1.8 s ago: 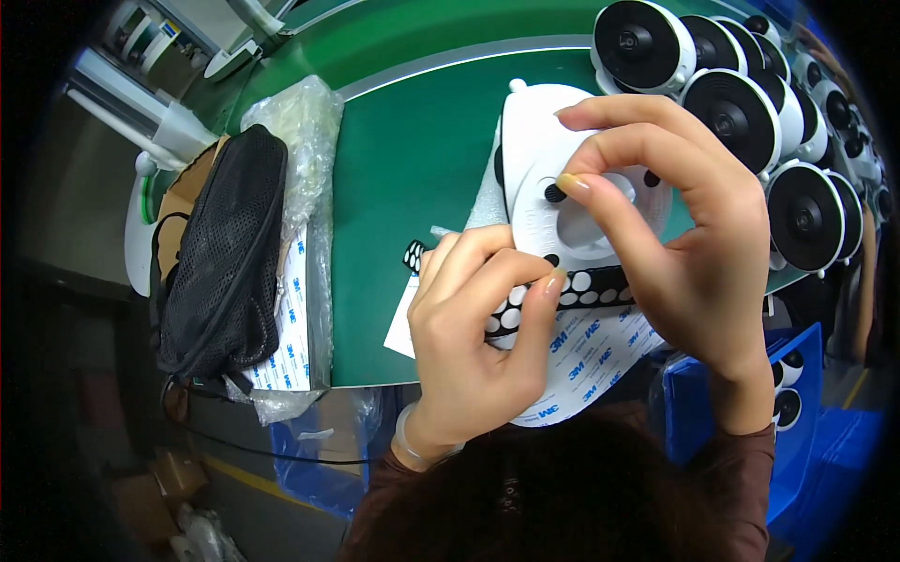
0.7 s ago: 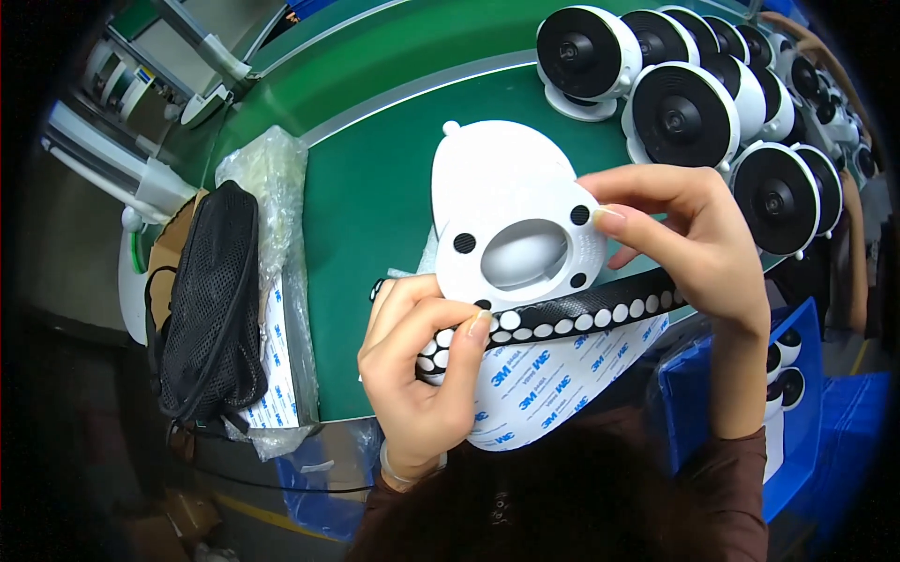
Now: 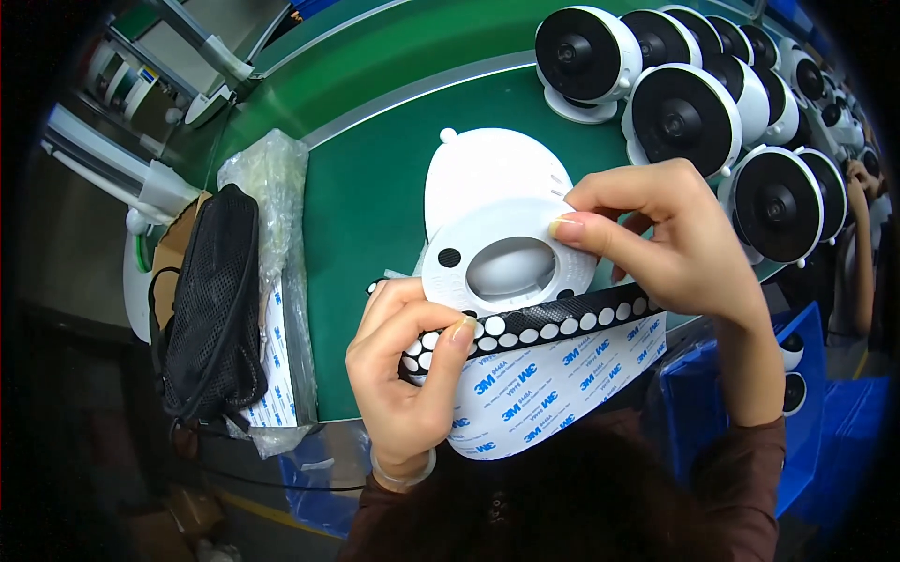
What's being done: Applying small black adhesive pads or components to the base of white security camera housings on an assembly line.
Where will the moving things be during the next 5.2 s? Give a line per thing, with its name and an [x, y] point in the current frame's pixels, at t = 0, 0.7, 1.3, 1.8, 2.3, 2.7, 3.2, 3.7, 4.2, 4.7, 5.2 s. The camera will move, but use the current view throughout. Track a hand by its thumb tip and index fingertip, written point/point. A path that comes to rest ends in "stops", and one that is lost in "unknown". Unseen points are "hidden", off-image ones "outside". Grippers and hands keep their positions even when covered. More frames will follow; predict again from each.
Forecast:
white round housing with black face: [506, 225] [446, 74] [435, 41] [446, 29] [511, 14] stops
white round housing with black face: [683, 119] [683, 119] [683, 119] [683, 119] [638, 106] [680, 138] [646, 159] [656, 174] [571, 159] [663, 153] [521, 203]
3M adhesive pad sheet: [534, 372] [507, 381] [518, 394] [517, 401] [504, 383] [509, 419] [479, 498] [452, 476] [509, 468] [500, 425] [522, 401]
small black adhesive pad: [449, 257] [355, 74] hidden hidden hidden hidden hidden hidden hidden hidden hidden
left hand: [465, 328]/[460, 328] [437, 369]/[442, 358] [484, 381]/[480, 364] [475, 389]/[477, 372] [448, 360]/[451, 352] [481, 358]/[478, 352] [425, 454]/[418, 460] [379, 454]/[377, 450] [458, 432]/[458, 427] [457, 398]/[455, 393] [495, 351]/[489, 345]
right hand: [562, 221]/[571, 235] [386, 33]/[388, 31] [453, 65]/[451, 62] [453, 63]/[444, 63] [698, 172]/[683, 55] [701, 185]/[707, 89] [649, 206]/[715, 120] [651, 225]/[713, 125] [582, 171]/[616, 52] [633, 192]/[699, 79] [438, 183]/[494, 162]

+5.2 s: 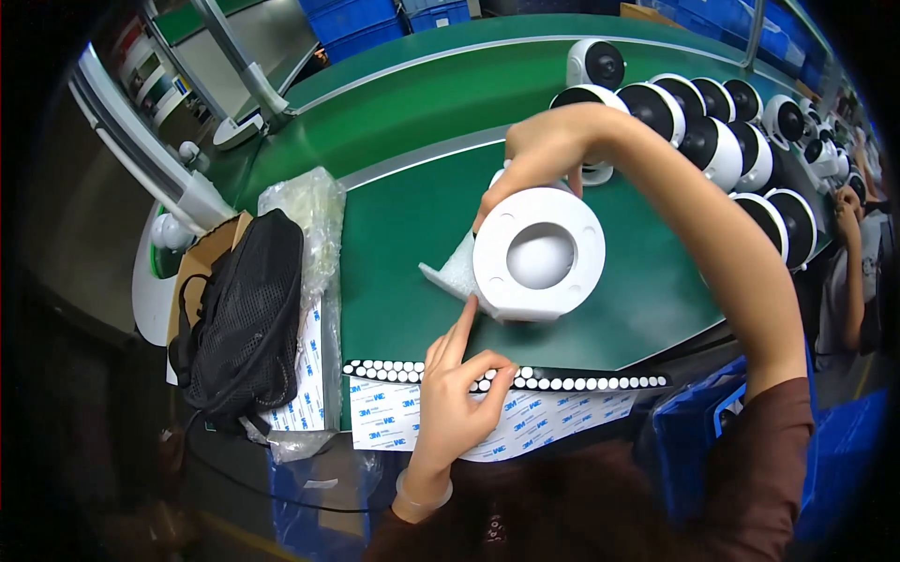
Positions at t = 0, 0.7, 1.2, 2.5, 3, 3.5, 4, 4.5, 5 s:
3M adhesive pad sheet: [532, 414] [528, 412] [520, 398] [540, 426] [535, 432] [531, 396] [533, 392] [540, 387] [557, 410]
small black adhesive pad: hidden hidden hidden [538, 378] [534, 376] [550, 340] [505, 301] [492, 301] [492, 301]
left hand: [510, 370]/[505, 366] [504, 368]/[500, 365] [463, 372]/[465, 374] [520, 384]/[521, 378] [516, 381]/[517, 380] [499, 353]/[500, 351] [512, 336]/[512, 328] [505, 368]/[504, 356] [518, 390]/[527, 381]
right hand: [478, 227]/[515, 215] [467, 199]/[500, 180] [531, 236]/[509, 167] [561, 374]/[560, 366] [554, 377]/[552, 366] [559, 338]/[558, 327] [523, 296]/[526, 291] [576, 304]/[562, 281] [584, 379]/[574, 369]

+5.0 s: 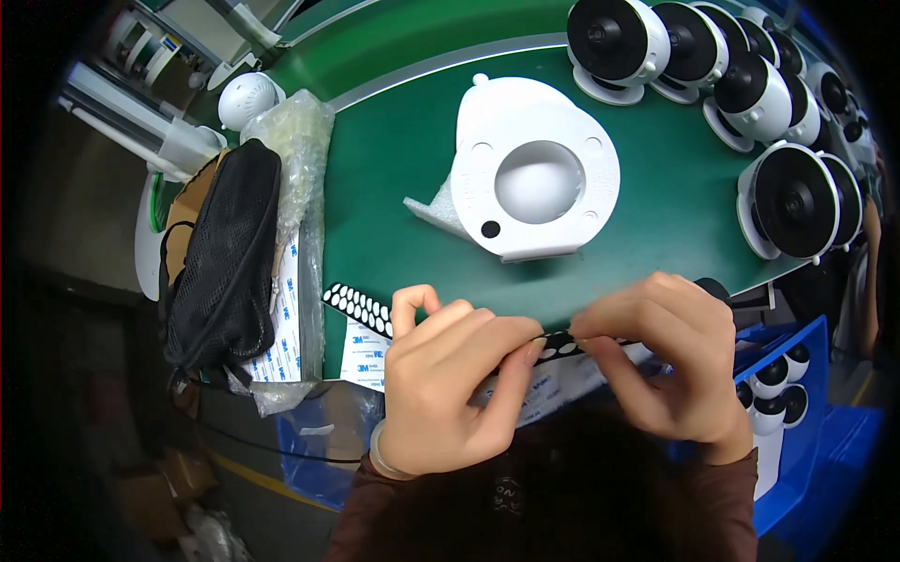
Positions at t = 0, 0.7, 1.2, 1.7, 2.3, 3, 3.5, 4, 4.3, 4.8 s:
3M adhesive pad sheet: [562, 377] [558, 388] [555, 382] [562, 313] [565, 312] [559, 370] [566, 378] [568, 370] [565, 373] [570, 319]
small black adhesive pad: hidden [555, 332] [549, 327] [596, 221] [590, 223] stops
small black adhesive pad: hidden hidden hidden hidden hidden hidden [564, 313] [561, 302] [557, 302] [602, 152]
left hand: [517, 346]/[528, 336] [520, 330]/[527, 339] [521, 326]/[528, 329] [513, 279]/[513, 274] [517, 279]/[519, 272] [527, 334]/[533, 322] [534, 317]/[535, 316] [535, 307]/[532, 309] [535, 306]/[533, 308] [517, 269]/[517, 263]
right hand: [600, 340]/[589, 327] [582, 336]/[582, 324] [579, 330]/[579, 318] [613, 223]/[616, 214] [605, 219]/[613, 212] [600, 335]/[595, 307] [590, 323]/[594, 306] [587, 308]/[585, 296] [588, 304]/[586, 293] [623, 145]/[622, 145]

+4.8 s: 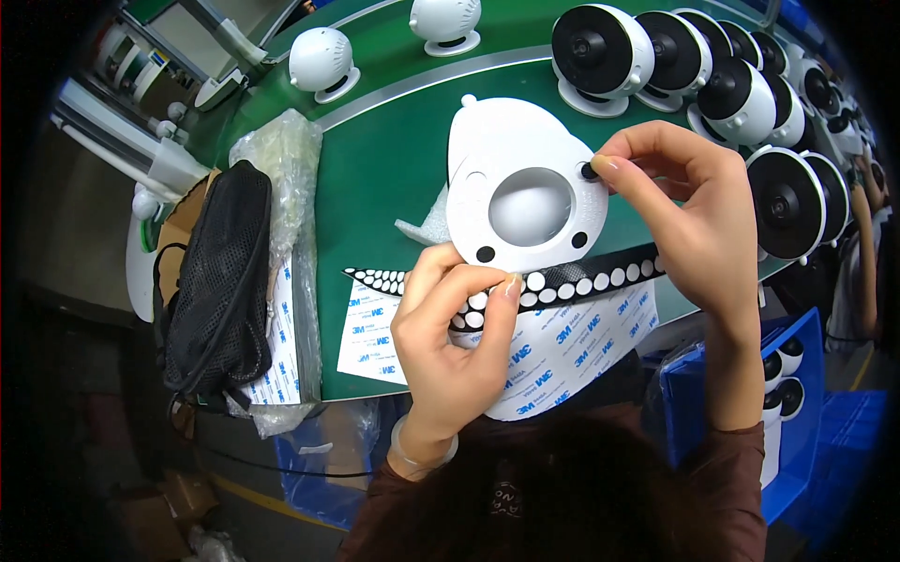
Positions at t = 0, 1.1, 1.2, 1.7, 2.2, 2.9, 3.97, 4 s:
3M adhesive pad sheet: [562, 334] [563, 329] [562, 329] [560, 328] [535, 367] [560, 379] [552, 377] [552, 376]
left hand: [509, 287]/[509, 282] [512, 287]/[507, 282] [510, 286]/[505, 282] [507, 283]/[502, 278] [481, 329]/[482, 317] [528, 317]/[525, 317] [520, 315]/[514, 314] [519, 315]/[513, 314]
right hand: [610, 163]/[609, 162] [605, 172]/[606, 173] [603, 173]/[607, 173] [602, 175]/[608, 174] [614, 298]/[584, 270] [580, 319]/[573, 308] [571, 311]/[571, 303] [571, 311]/[571, 302]

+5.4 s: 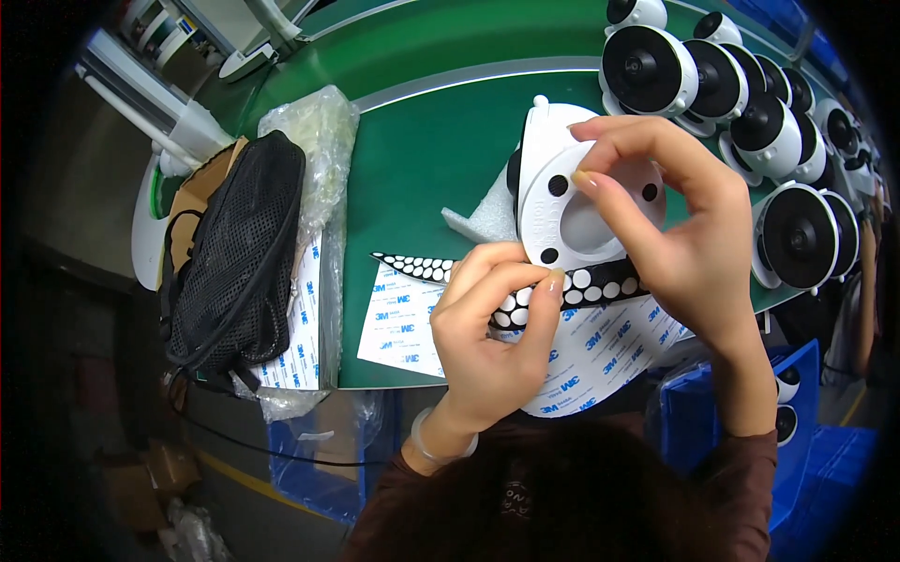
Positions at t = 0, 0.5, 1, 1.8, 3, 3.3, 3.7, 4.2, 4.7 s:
white round housing with black face: [584, 190] [580, 185] [580, 183] [605, 197] [443, 14] outside stops
3M adhesive pad sheet: [591, 337] [585, 347] [583, 349] [597, 345] [574, 347] [586, 347] [566, 318] [551, 310] [576, 317]
left hand: [540, 281]/[543, 274] [557, 285]/[549, 281] [558, 283]/[551, 279] [546, 287]/[549, 284] [525, 329]/[526, 319] [514, 321]/[518, 313] [486, 290]/[490, 289] [474, 275]/[478, 277] [506, 285]/[508, 283]
right hand: [595, 189]/[596, 169] [585, 206]/[591, 189] [590, 196]/[595, 177] [567, 200]/[574, 185] [498, 66]/[477, 58] [507, 74]/[496, 72] [684, 195]/[688, 198] [560, 346]/[589, 316] [499, 343]/[491, 301]

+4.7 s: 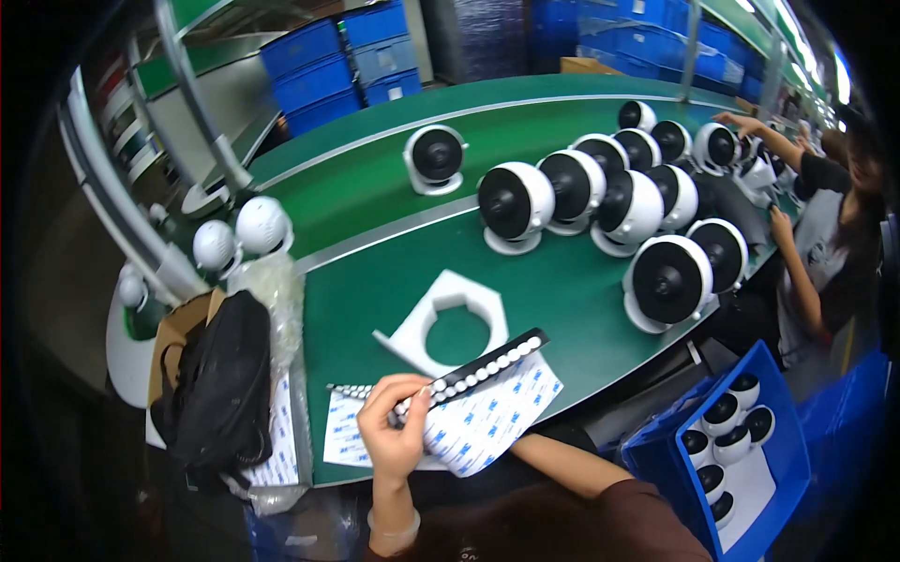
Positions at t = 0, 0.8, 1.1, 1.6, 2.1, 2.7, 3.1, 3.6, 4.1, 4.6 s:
white round housing with black face: [263, 228] [263, 228] [263, 228] [316, 202] [422, 258] [452, 315] [457, 320] stops
3M adhesive pad sheet: [481, 407] [498, 416] [499, 416] [491, 417] [483, 418] [496, 416] [510, 436] [497, 451] [491, 449] [488, 447]
white foam ring holder: [447, 327] [447, 327] [447, 327] [447, 327] [447, 327] [447, 327] [411, 356] [399, 360] stops
left hand: [424, 394]/[425, 392] [452, 395]/[453, 393] [457, 402]/[455, 397] [459, 419]/[453, 413] [449, 396]/[446, 390] [459, 394]/[457, 389] [450, 416]/[447, 415] [465, 419]/[464, 418] [462, 413]/[463, 414] [461, 409]/[459, 413]
right hand: [446, 444]/[434, 412] [543, 477]/[546, 472] [528, 385]/[494, 360] [317, 232]/[300, 175] [418, 213]/[428, 223] [459, 243]/[447, 247] [460, 311]/[443, 266] [507, 425]/[497, 409] [497, 412]/[488, 399] [494, 408]/[485, 398]

